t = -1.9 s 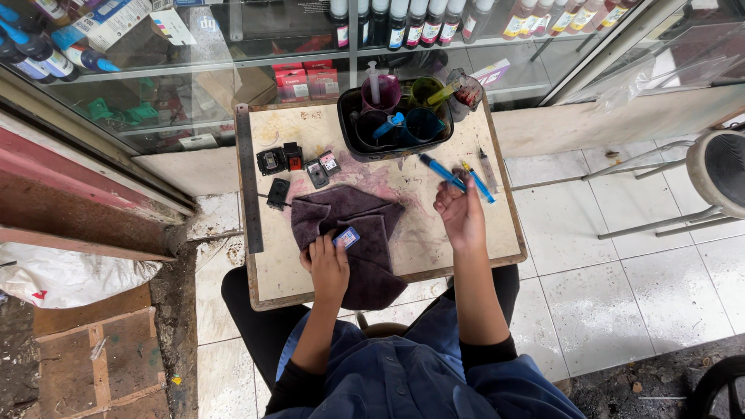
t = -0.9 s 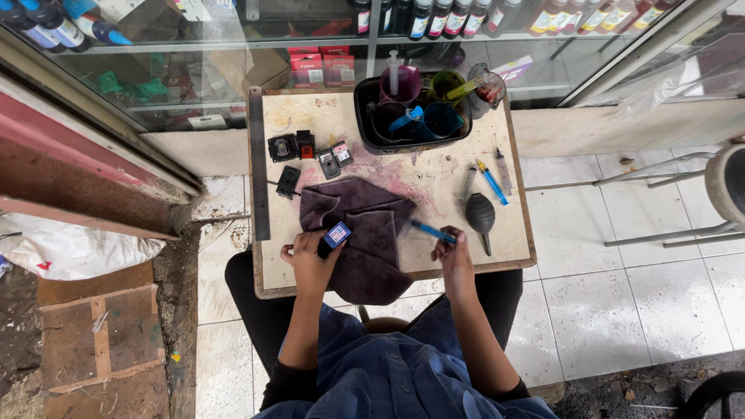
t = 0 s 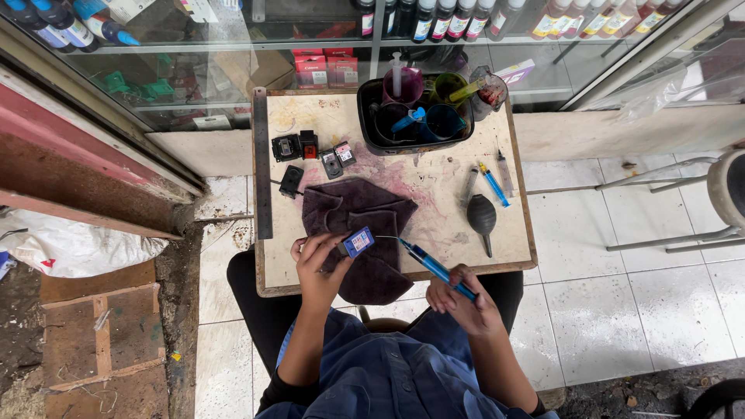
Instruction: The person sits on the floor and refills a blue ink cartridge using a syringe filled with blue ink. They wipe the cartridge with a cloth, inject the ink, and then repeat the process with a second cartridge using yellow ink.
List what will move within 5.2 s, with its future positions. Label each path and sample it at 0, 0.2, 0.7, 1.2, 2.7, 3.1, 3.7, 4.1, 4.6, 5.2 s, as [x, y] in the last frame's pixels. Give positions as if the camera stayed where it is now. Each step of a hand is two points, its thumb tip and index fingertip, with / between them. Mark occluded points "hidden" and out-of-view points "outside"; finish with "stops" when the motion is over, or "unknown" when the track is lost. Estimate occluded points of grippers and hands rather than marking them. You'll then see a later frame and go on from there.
blue-topped ink cartridge: [356, 243] [357, 252] [360, 261] [365, 261] stops
blue ink syringe: [439, 270] [452, 275] [440, 286] [436, 288] [431, 290] stops
left hand: [355, 255]/[345, 241] [356, 261]/[346, 245] [354, 267]/[352, 252] [357, 266]/[354, 251] [356, 266]/[355, 252] stops
right hand: [481, 300]/[452, 282] [517, 297]/[472, 296] [504, 285]/[460, 313] [498, 284]/[452, 314] [491, 287]/[444, 313] [494, 288]/[445, 315] [496, 290]/[448, 315] [489, 290]/[448, 316] stops

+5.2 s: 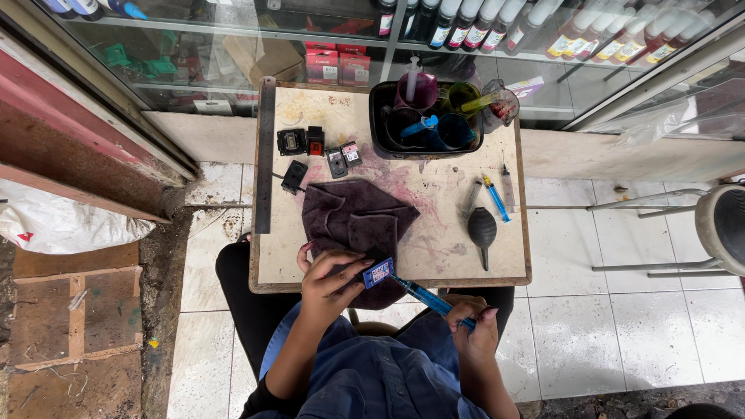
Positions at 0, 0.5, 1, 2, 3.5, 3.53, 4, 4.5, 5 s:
blue-topped ink cartridge: [377, 272] [377, 272] [377, 273] [375, 238] hidden hidden hidden hidden hidden
blue ink syringe: [434, 301] [434, 302] [434, 301] [461, 272] [469, 134] [470, 133] [471, 130] [470, 127] [476, 126]
left hand: [366, 276]/[368, 262] [366, 276]/[368, 262] [366, 275]/[369, 262] [375, 253]/[356, 236] [462, 145]/[469, 128] [462, 142]/[469, 125] [461, 132]/[461, 119] [459, 130]/[452, 140] [472, 136]/[461, 147]
right hand: [495, 310]/[452, 331] [490, 313]/[452, 331] [489, 317]/[452, 330] [518, 282]/[482, 297] [463, 127]/[467, 117] [463, 126]/[467, 117] [463, 122]/[464, 117] [463, 121]/[472, 138] [463, 121]/[473, 139]

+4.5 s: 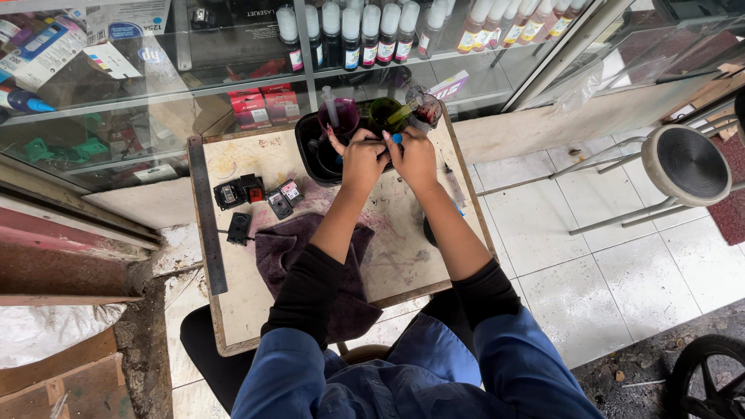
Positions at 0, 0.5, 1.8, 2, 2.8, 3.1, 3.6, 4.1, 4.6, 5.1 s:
blue ink syringe: [395, 140] [396, 140] [395, 139] [395, 140] [406, 137] [421, 131] [395, 166] [399, 170] [400, 179] [410, 196]
left hand: [385, 145]/[381, 156] [392, 151]/[384, 164] [385, 150]/[385, 151] [382, 150]/[382, 158] [341, 205]/[326, 174] [322, 300]/[304, 269] [317, 292]/[313, 269] [316, 289]/[305, 270] [325, 291]/[313, 279] [312, 299]/[295, 288]
right hand: [385, 136]/[400, 149] [385, 136]/[401, 150] [384, 140]/[400, 145] [384, 141]/[399, 147] [416, 121]/[417, 141] [438, 112]/[424, 146] [393, 173]/[400, 159] [399, 180]/[404, 165] [401, 193]/[407, 178] [430, 212]/[428, 200]

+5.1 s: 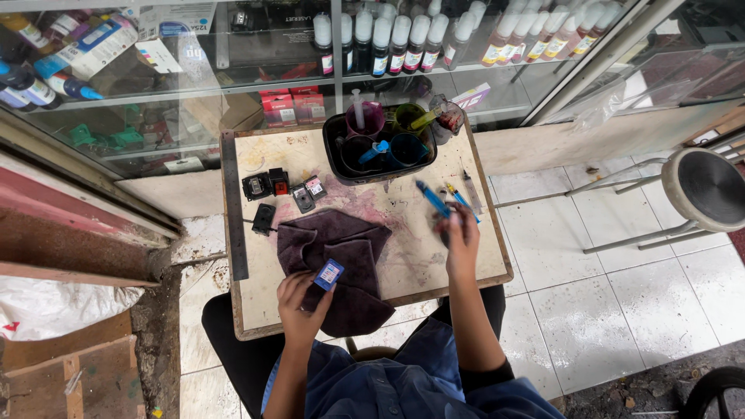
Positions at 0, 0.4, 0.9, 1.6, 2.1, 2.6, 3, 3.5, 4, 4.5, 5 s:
blue-topped ink cartridge: [327, 277] [318, 273] [309, 271] [329, 280] [335, 278] [336, 280] [337, 281] [336, 280] [338, 280] [338, 281] [344, 288]
blue ink syringe: [434, 199] [402, 251] [369, 300] [410, 295] [418, 299] [405, 305] [407, 306] [387, 316] [383, 319] [381, 318] [387, 327]
left hand: [333, 291]/[319, 279] [325, 286]/[309, 280] [315, 283]/[301, 278] [326, 291]/[318, 275] [330, 291]/[326, 272] [332, 292]/[329, 275] [332, 294]/[329, 275] [335, 293]/[331, 275] [335, 293]/[331, 276] [335, 294]/[332, 277] [339, 299]/[338, 282]
right hand: [453, 216]/[451, 204] [424, 242]/[415, 247] [385, 333]/[370, 319] [443, 323]/[422, 301] [460, 330]/[433, 311] [443, 335]/[415, 315] [443, 337]/[415, 316] [413, 369]/[394, 336] [402, 373]/[386, 339] [403, 372]/[386, 341] [411, 384]/[395, 353]

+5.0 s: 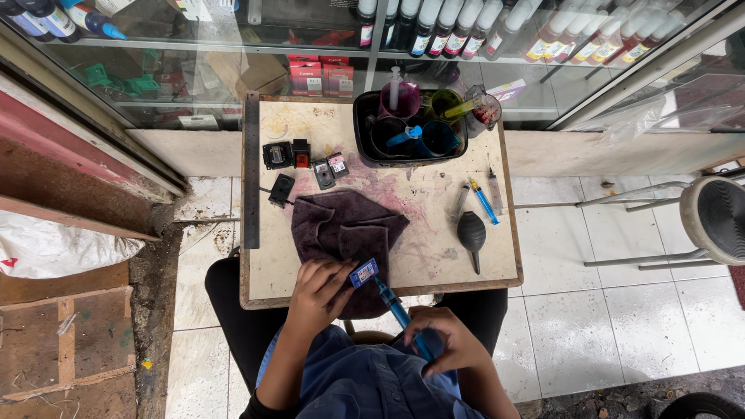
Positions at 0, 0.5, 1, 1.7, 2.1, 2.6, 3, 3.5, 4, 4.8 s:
blue-topped ink cartridge: [362, 274] [362, 269] [364, 273] [364, 272] [375, 271] stops
blue ink syringe: [403, 319] [402, 312] [408, 313] [408, 312] [418, 289] [400, 246] [390, 245] stops
left hand: [353, 283]/[354, 266] [352, 279]/[355, 262] [356, 284]/[356, 266] [355, 283]/[355, 265] [370, 284]/[367, 266] [380, 285]/[366, 273] stops
right hand: [423, 380]/[407, 345] [419, 368]/[403, 335] [433, 362]/[411, 331] [429, 360]/[408, 326] [443, 313]/[420, 289] [412, 220]/[409, 254] [396, 219]/[402, 246] [385, 222]/[394, 243] [390, 223]/[397, 242] [385, 225]/[389, 241]

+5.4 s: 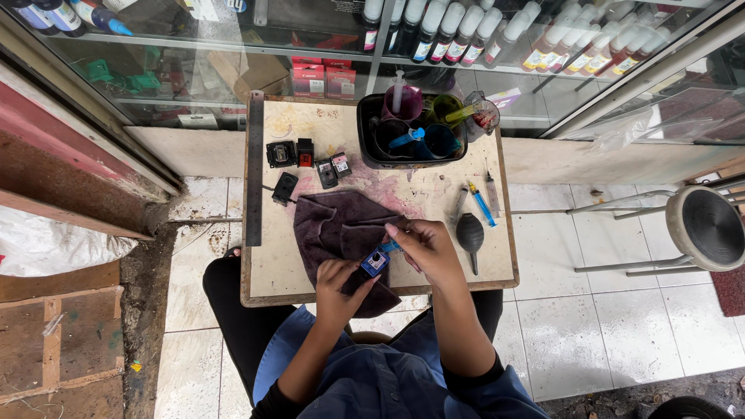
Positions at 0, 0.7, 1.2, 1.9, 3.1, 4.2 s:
blue-topped ink cartridge: [372, 264] [361, 259] [347, 259] [345, 255] [341, 265] [341, 264]
blue ink syringe: [391, 246] [457, 200] [457, 150] [458, 141] stops
dark purple cloth: [347, 244] [347, 244] [347, 244] [352, 242] [354, 227] [353, 227]
left hand: [375, 278]/[363, 267] [362, 276]/[350, 264] [346, 271]/[337, 254] stops
right hand: [392, 230]/[387, 230] [486, 193]/[468, 199] [483, 147]/[461, 149] [387, 236]/[390, 234] [351, 262]/[350, 253] [352, 261]/[349, 255]

